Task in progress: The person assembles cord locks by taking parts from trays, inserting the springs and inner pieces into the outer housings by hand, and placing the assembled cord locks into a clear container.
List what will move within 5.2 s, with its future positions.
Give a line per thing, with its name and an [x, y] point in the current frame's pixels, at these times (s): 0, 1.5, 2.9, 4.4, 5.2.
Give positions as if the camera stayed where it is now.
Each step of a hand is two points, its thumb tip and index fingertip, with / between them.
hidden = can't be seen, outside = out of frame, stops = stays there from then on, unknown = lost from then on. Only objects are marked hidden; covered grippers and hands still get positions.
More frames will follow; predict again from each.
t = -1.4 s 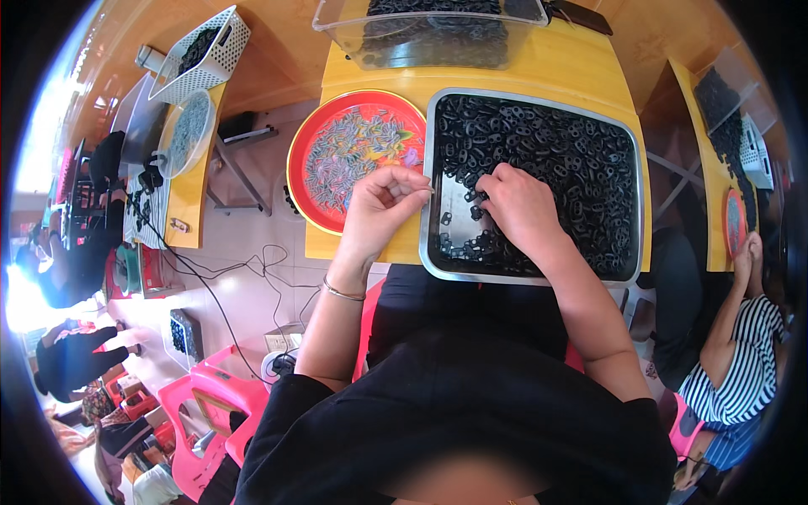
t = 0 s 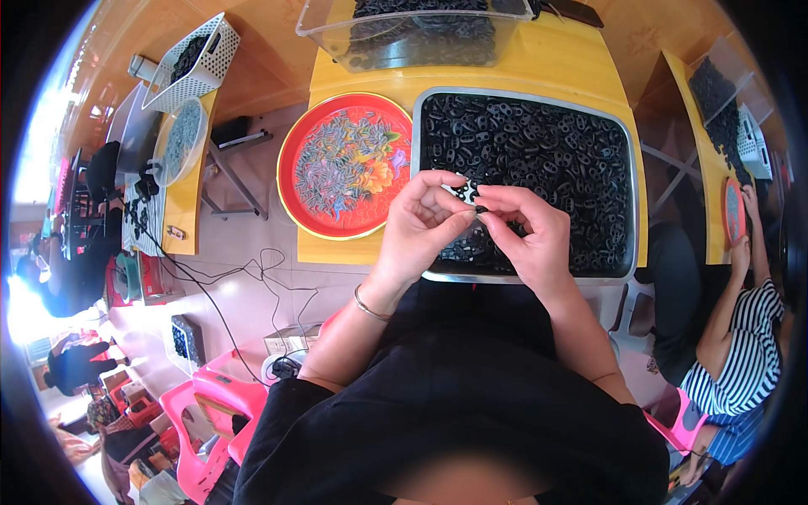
black cord lock inner piece: [482, 210] [527, 203] [500, 211] [487, 216] [485, 220]
small metal spring: [475, 210] [520, 207] [490, 213] hidden hidden
left hand: [472, 213]/[464, 177] [479, 186]/[481, 175] [463, 208]/[472, 195] [476, 225]/[479, 198] [475, 228]/[475, 210]
right hand: [492, 211]/[490, 184] [530, 212]/[529, 194] [504, 217]/[503, 203] [491, 221]/[493, 210] [490, 227]/[492, 216]

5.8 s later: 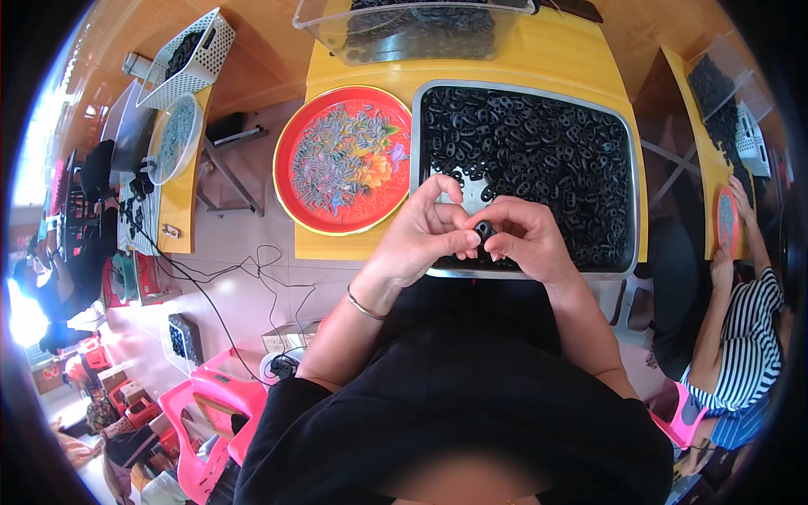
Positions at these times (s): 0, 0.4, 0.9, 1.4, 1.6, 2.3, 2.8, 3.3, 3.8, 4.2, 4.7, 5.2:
black oval cord lock housing: [484, 231] [482, 225] [500, 198] hidden hidden hidden hidden hidden hidden hidden hidden hidden
black cord lock inner piece: hidden hidden hidden hidden hidden hidden hidden hidden hidden [455, 192] [454, 203] [482, 192]
small metal spring: hidden hidden hidden hidden hidden hidden hidden hidden hidden [406, 160] [446, 190] [471, 190]
left hand: [478, 231]/[462, 197] [476, 226]/[461, 194] [494, 196]/[482, 167] outside [380, 113]/[386, 105] [368, 158]/[371, 151] [372, 170]/[368, 166] [379, 164]/[375, 156] [382, 161]/[379, 156] [402, 163]/[398, 159] [439, 189]/[442, 182] [463, 192]/[459, 163]
right hand: [486, 243]/[475, 222] [483, 233]/[472, 218] [502, 211]/[485, 193] [519, 200]/[508, 190] [527, 199]/[517, 190] [523, 199]/[514, 192] [519, 201]/[509, 192] [518, 198]/[508, 190] [506, 197]/[497, 189] [469, 194]/[468, 187] [473, 201]/[468, 194] [492, 199]/[486, 176]

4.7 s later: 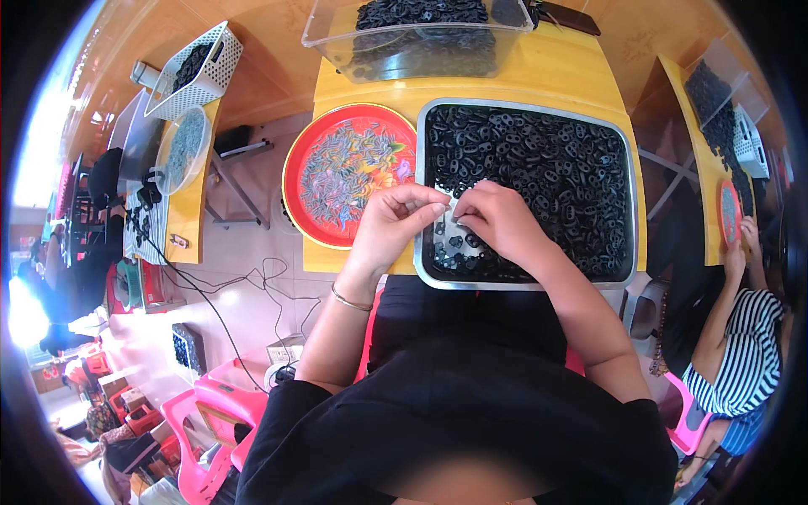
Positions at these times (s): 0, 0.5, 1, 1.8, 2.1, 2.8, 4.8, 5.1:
black cord lock inner piece: [457, 218] [484, 207] [485, 210] [489, 217] [493, 215] [533, 204] [503, 214] [502, 214]
small metal spring: [449, 206] [473, 206] [479, 211] [483, 222] [489, 221] [526, 207] [495, 216] [492, 216]
left hand: [443, 205]/[445, 199] [466, 208]/[461, 180] [472, 211]/[467, 181] [479, 219]/[479, 210] [485, 217]/[484, 212] [496, 214]/[502, 200] [478, 215]/[483, 195] [477, 215]/[478, 198]
right hand: [476, 216]/[471, 209] [493, 214]/[487, 192] [492, 214]/[493, 201] [500, 220]/[497, 208] [502, 220]/[501, 206] [541, 205]/[540, 192] [511, 218]/[507, 201] [511, 218]/[508, 203]

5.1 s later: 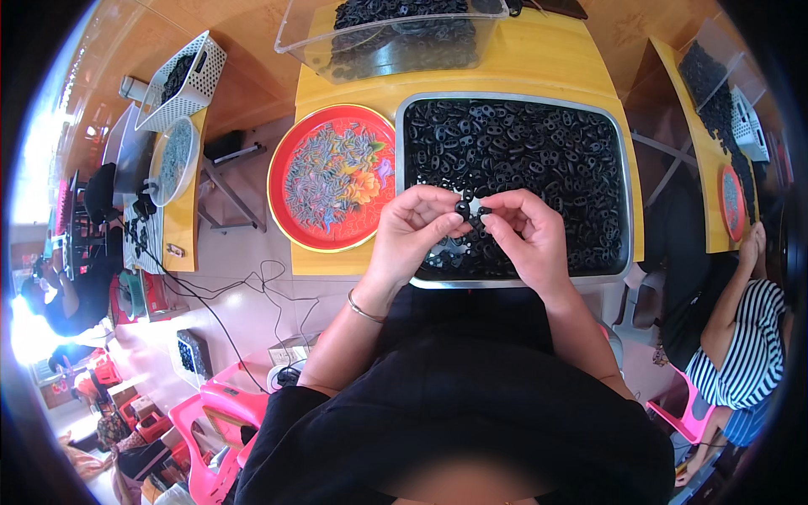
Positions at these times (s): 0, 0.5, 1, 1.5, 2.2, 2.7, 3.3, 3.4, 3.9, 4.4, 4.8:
black oval cord lock housing: [462, 210] [467, 216] [469, 221] [469, 235] [419, 86] hidden hidden hidden hidden hidden hidden
left hand: [459, 213]/[459, 195] [461, 220]/[461, 203] [461, 226]/[463, 211] [461, 229]/[449, 205] [407, 87]/[399, 81] [360, 133]/[362, 124] [359, 179]/[358, 171] [366, 184]/[361, 177] [367, 183]/[361, 182] [373, 183]/[371, 178] [380, 179]/[386, 169]
right hand: [494, 215]/[490, 199] [489, 219]/[486, 205] [485, 227]/[484, 214] [474, 244]/[463, 221] [489, 231]/[478, 201] [489, 230]/[483, 219] [487, 232]/[479, 223] [485, 232]/[479, 222] [466, 216]/[461, 203] [464, 218]/[463, 210] [478, 228]/[476, 218]

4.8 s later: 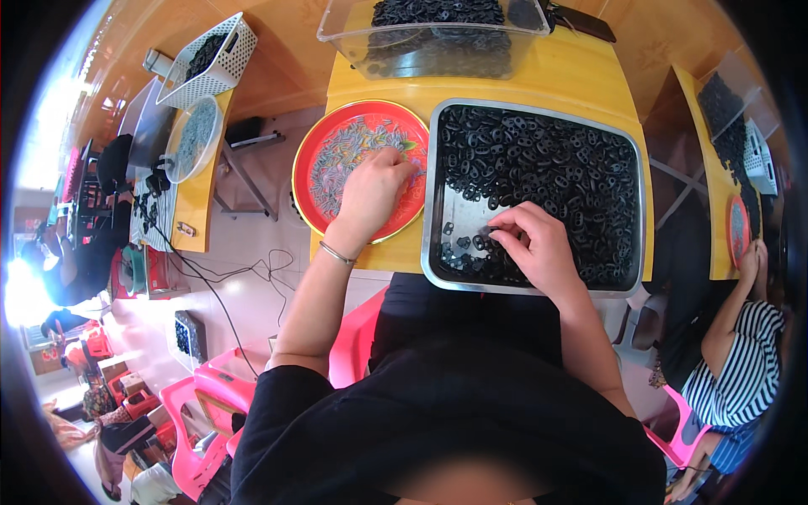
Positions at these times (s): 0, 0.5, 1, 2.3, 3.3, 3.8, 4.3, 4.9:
black cord lock inner piece: [486, 230] [496, 226] [504, 217] [502, 224] [537, 202] [537, 197] [524, 211] [532, 217]
small metal spring: hidden hidden [488, 221] [496, 224] [530, 205] hidden hidden hidden
left hand: [409, 176]/[415, 167] [409, 181]/[408, 175] [480, 222]/[483, 213] [492, 224]/[492, 219] outside/[352, 468] [502, 246]/[487, 244] [473, 192]/[474, 182] [475, 205]/[476, 192]
right hand: [502, 232]/[502, 222] [512, 226]/[510, 217] [513, 224]/[510, 207] [511, 228]/[511, 215] [544, 206]/[540, 196] [545, 197]/[538, 188] [534, 219]/[531, 207] [542, 218]/[533, 208]

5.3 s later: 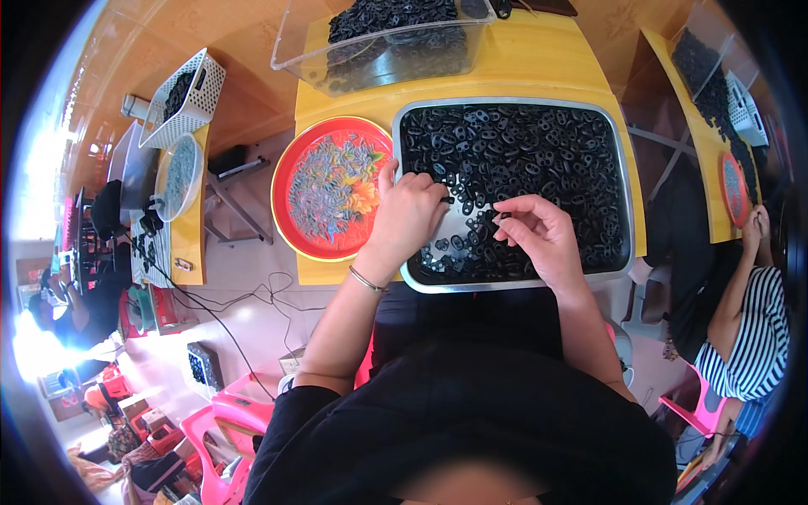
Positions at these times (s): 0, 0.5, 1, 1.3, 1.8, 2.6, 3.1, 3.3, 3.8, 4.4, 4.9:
black oval cord lock housing: [448, 199] [443, 219] [452, 225] [456, 225] [460, 228] [461, 238] [467, 243] [469, 241] [457, 196] hidden hidden
black cord lock inner piece: [504, 216] [476, 220] [470, 224] [466, 223] [469, 226] hidden hidden hidden hidden hidden hidden
left hand: [445, 203]/[447, 194] [443, 218]/[451, 200] [446, 226]/[449, 206] [448, 227]/[451, 210] [452, 232]/[457, 210] [452, 237]/[447, 204] [457, 244]/[454, 204] [458, 239]/[455, 201] [449, 191]/[443, 174] [347, 90]/[346, 82] [361, 178]/[359, 174]
right hand: [510, 219]/[502, 205] [484, 224]/[478, 208] [477, 226]/[472, 214] [473, 227]/[471, 213] [473, 230]/[474, 219] [470, 248]/[456, 222] [473, 251]/[461, 239] [474, 245]/[463, 235] [480, 222]/[465, 205] [487, 243]/[482, 246] [477, 246]/[476, 240]

